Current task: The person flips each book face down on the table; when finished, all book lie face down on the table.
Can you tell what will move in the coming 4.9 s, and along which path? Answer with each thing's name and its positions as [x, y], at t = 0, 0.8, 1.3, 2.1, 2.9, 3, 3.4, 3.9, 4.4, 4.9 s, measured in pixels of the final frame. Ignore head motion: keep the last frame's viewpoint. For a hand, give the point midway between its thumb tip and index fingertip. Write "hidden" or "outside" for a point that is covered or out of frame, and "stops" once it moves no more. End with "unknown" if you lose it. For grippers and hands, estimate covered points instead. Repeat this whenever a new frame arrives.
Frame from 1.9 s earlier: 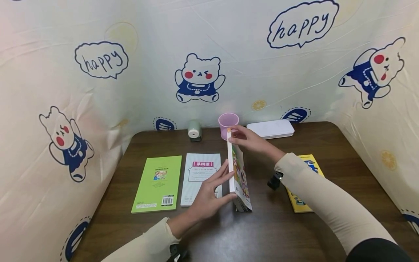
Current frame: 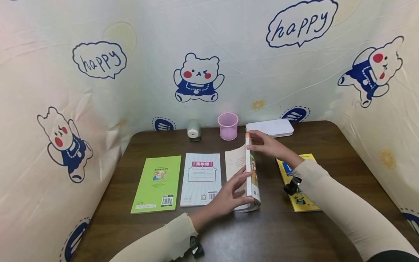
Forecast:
cream-backed book: [244, 173] [246, 176] [247, 176] [252, 179] [254, 178] [253, 178] stops
left hand: [247, 186] [250, 183] [253, 189] [254, 200] unknown
right hand: [241, 139] [247, 143] [249, 145] [259, 151] [260, 150] [259, 151] [255, 152] [256, 154] [261, 154] [272, 155]

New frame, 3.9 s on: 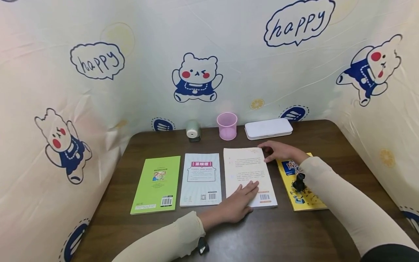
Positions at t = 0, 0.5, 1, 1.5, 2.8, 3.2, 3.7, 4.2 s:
right hand: [255, 153] [260, 154] [271, 155] [284, 156] [298, 158] stops

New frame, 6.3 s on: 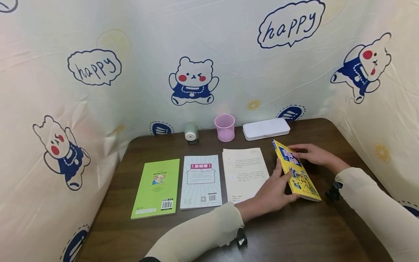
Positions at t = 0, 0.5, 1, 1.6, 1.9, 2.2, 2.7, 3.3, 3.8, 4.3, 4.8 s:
yellow book: [297, 171] [293, 169] [290, 168] [283, 167] [282, 166] [284, 166] [288, 167] [294, 169] [296, 173] stops
left hand: [292, 182] [291, 180] [292, 179] [293, 177] [293, 178] [294, 176] [291, 181] [291, 189] [291, 197] [291, 198] [288, 192]
right hand: [284, 151] [278, 147] [274, 141] [269, 136] [269, 136] [272, 136] [279, 135] [285, 137] [289, 146] [292, 150] [291, 151]

